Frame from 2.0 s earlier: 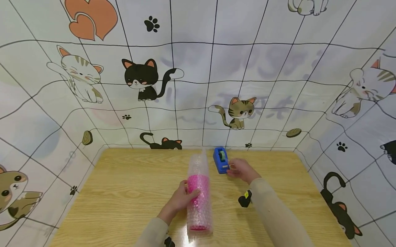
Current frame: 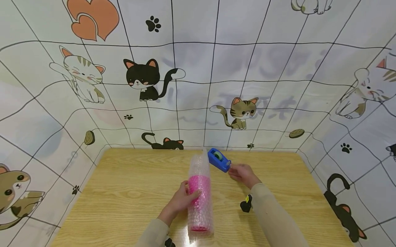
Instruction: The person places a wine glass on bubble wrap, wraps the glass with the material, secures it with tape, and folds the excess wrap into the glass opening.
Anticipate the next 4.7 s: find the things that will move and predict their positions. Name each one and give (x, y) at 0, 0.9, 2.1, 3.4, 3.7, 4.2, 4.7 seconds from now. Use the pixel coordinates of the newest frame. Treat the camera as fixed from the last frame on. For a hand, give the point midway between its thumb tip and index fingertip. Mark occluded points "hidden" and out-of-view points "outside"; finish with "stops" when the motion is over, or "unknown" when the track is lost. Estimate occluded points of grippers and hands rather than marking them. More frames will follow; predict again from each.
right hand: (233, 166) (235, 166) (233, 167) (207, 182) (210, 183) stops

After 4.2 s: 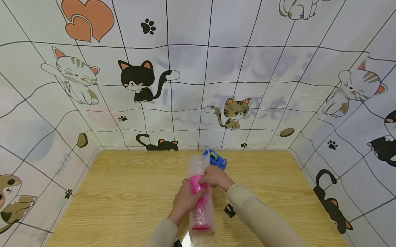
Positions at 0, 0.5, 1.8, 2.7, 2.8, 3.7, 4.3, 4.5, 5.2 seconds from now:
left hand: (197, 186) (197, 186) (202, 185) (201, 185) (201, 185) (200, 184) (195, 180) (192, 176) (191, 178)

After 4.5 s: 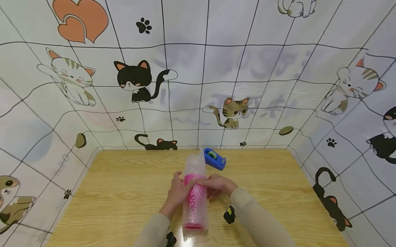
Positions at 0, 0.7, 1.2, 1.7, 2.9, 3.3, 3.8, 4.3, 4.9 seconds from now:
pink wine glass in bubble wrap: (196, 195) (195, 195) (196, 193) (196, 183) (200, 173) (200, 173) (199, 173) (199, 174) (199, 177)
left hand: (191, 176) (190, 179) (190, 177) (193, 171) (197, 172) (197, 172) (198, 172) (198, 172) (194, 162)
right hand: (202, 186) (203, 187) (203, 183) (202, 175) (206, 172) (210, 167) (207, 164) (202, 166) (202, 171)

